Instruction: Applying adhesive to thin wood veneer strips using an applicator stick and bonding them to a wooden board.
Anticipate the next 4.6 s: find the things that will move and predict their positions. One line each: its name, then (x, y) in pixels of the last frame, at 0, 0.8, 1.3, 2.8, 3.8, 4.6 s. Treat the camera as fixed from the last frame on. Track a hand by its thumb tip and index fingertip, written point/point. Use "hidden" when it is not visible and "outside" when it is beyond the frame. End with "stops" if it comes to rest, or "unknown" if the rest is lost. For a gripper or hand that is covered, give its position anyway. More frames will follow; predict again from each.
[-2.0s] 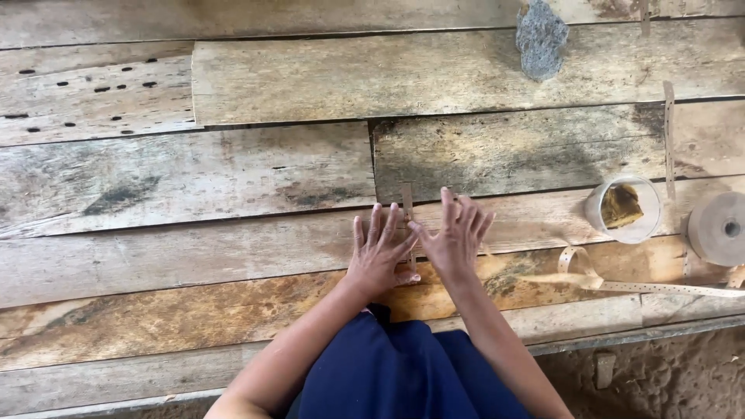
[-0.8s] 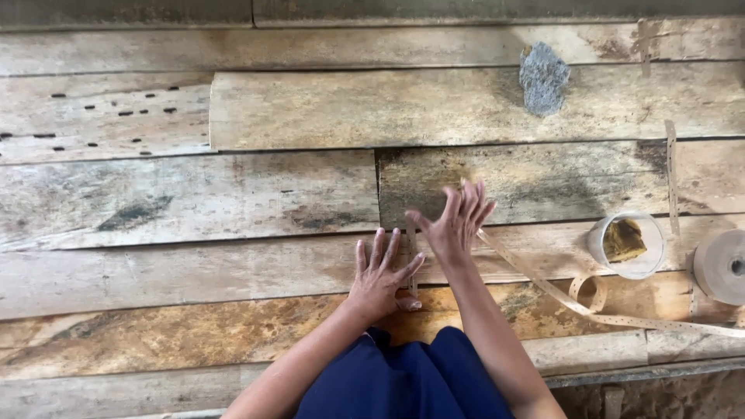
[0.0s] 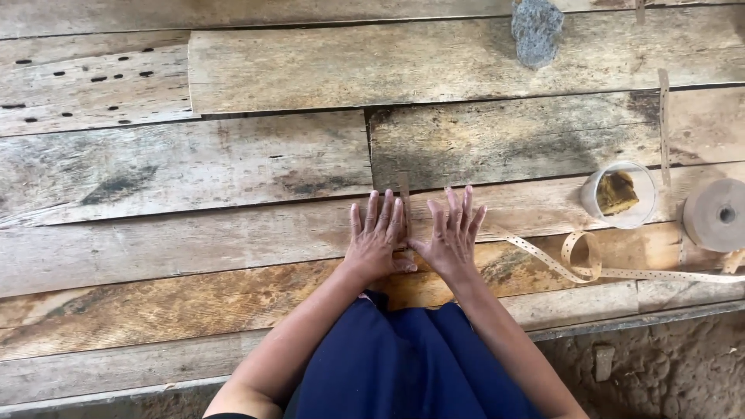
perforated brown paper tape strip: (570, 272) (568, 268) (562, 275) (554, 253) (546, 301) (560, 257)
clear plastic cup with yellow sponge: (619, 194) (619, 194) (619, 194) (619, 194) (619, 194) (595, 202)
left hand: (415, 271)/(397, 201) (408, 274)/(397, 198) (407, 245)/(390, 198) (404, 226)/(396, 191) (503, 327)/(503, 317) (538, 285)/(539, 270)
right hand: (403, 237)/(431, 203) (400, 246)/(429, 210) (403, 226)/(434, 198) (395, 231)/(421, 200) (596, 316)/(658, 297) (612, 226)/(651, 198)

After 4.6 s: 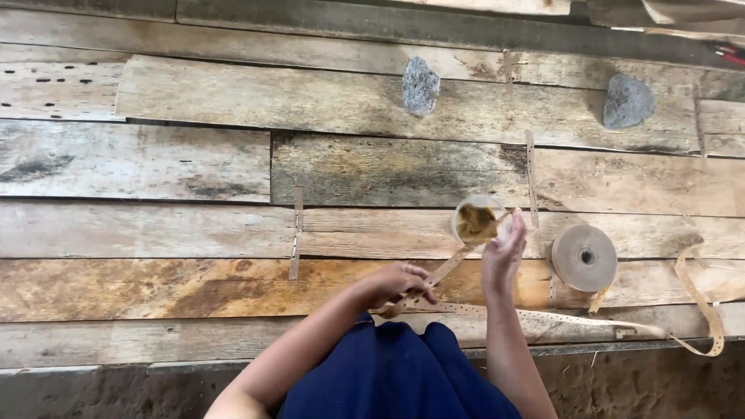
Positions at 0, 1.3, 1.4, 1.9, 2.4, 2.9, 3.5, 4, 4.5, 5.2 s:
perforated brown paper tape strip: (448, 265) (416, 216) (413, 221) (371, 245) (307, 269) (202, 231) (269, 249) (291, 184) (299, 179) (288, 179)
clear plastic cup with yellow sponge: (480, 222) (404, 230) (404, 232) (401, 228) (417, 236) stops
left hand: (425, 287)/(432, 279) (384, 248)/(386, 261) (381, 250)/(385, 263) (347, 255)/(357, 284) (300, 308)/(319, 286) (197, 249)/(229, 233) (270, 192)/(285, 188) (263, 146)/(260, 113) (268, 161)/(265, 129) (268, 163)/(267, 128)
right hand: (493, 242)/(514, 214) (402, 271)/(388, 232) (404, 270)/(386, 234) (403, 265)/(387, 230) (331, 237)/(332, 206) (227, 264)/(238, 242) (307, 294)/(320, 279) (287, 163)/(286, 167) (289, 160)/(297, 161) (291, 137)/(286, 142)

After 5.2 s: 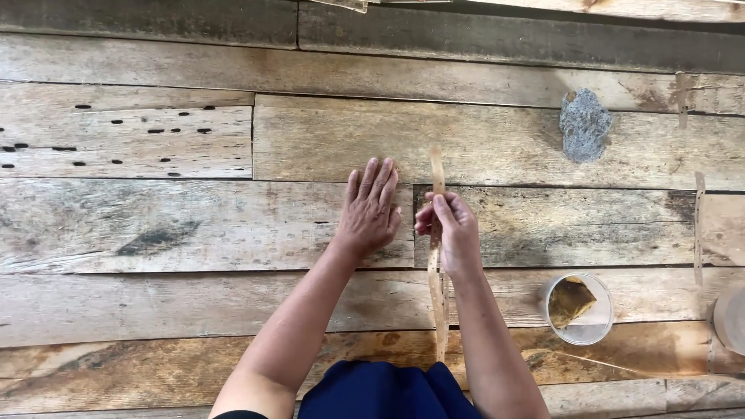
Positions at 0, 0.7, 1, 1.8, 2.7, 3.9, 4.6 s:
perforated brown paper tape strip: (436, 247) (427, 254) (425, 254) (428, 258) (420, 274) (420, 280) (424, 289)
left hand: (395, 213)/(394, 172) (391, 209)/(419, 170) (393, 210)/(424, 173) (394, 206)/(419, 175) (418, 190)/(422, 172) (426, 230)/(427, 169) (425, 244)/(430, 212)
right hand: (438, 195)/(428, 197) (426, 200)/(419, 206) (425, 200)/(417, 206) (425, 254)/(422, 260) (417, 269)/(413, 282) stops

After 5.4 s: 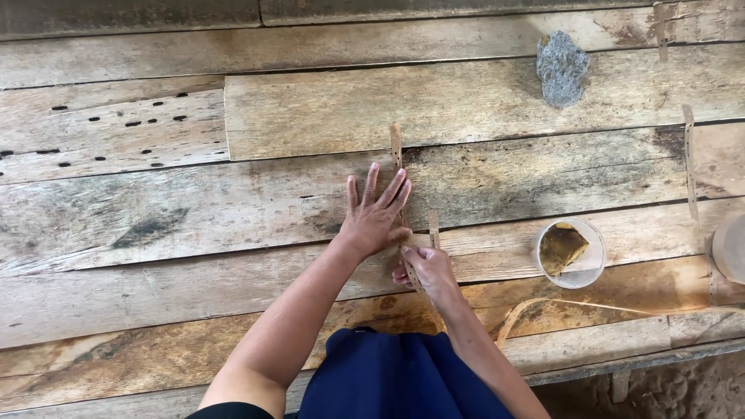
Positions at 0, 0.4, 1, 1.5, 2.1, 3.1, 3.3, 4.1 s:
perforated brown paper tape strip: (411, 270) (413, 276) (515, 309) (548, 318) (548, 319) (518, 279) (470, 195) (486, 219)
left hand: (409, 234)/(406, 184) (410, 242)/(407, 183) (406, 251)/(406, 183) (406, 250)/(404, 185) (399, 199)/(380, 146) (400, 202)/(378, 143) (402, 201)/(378, 143) (399, 199)/(385, 142)
right hand: (405, 248)/(403, 263) (395, 253)/(404, 277) (398, 259)/(399, 268) (394, 167)/(429, 146) (385, 159)/(424, 138) (387, 112)/(429, 108) (385, 118)/(430, 110) (391, 158)/(426, 132)

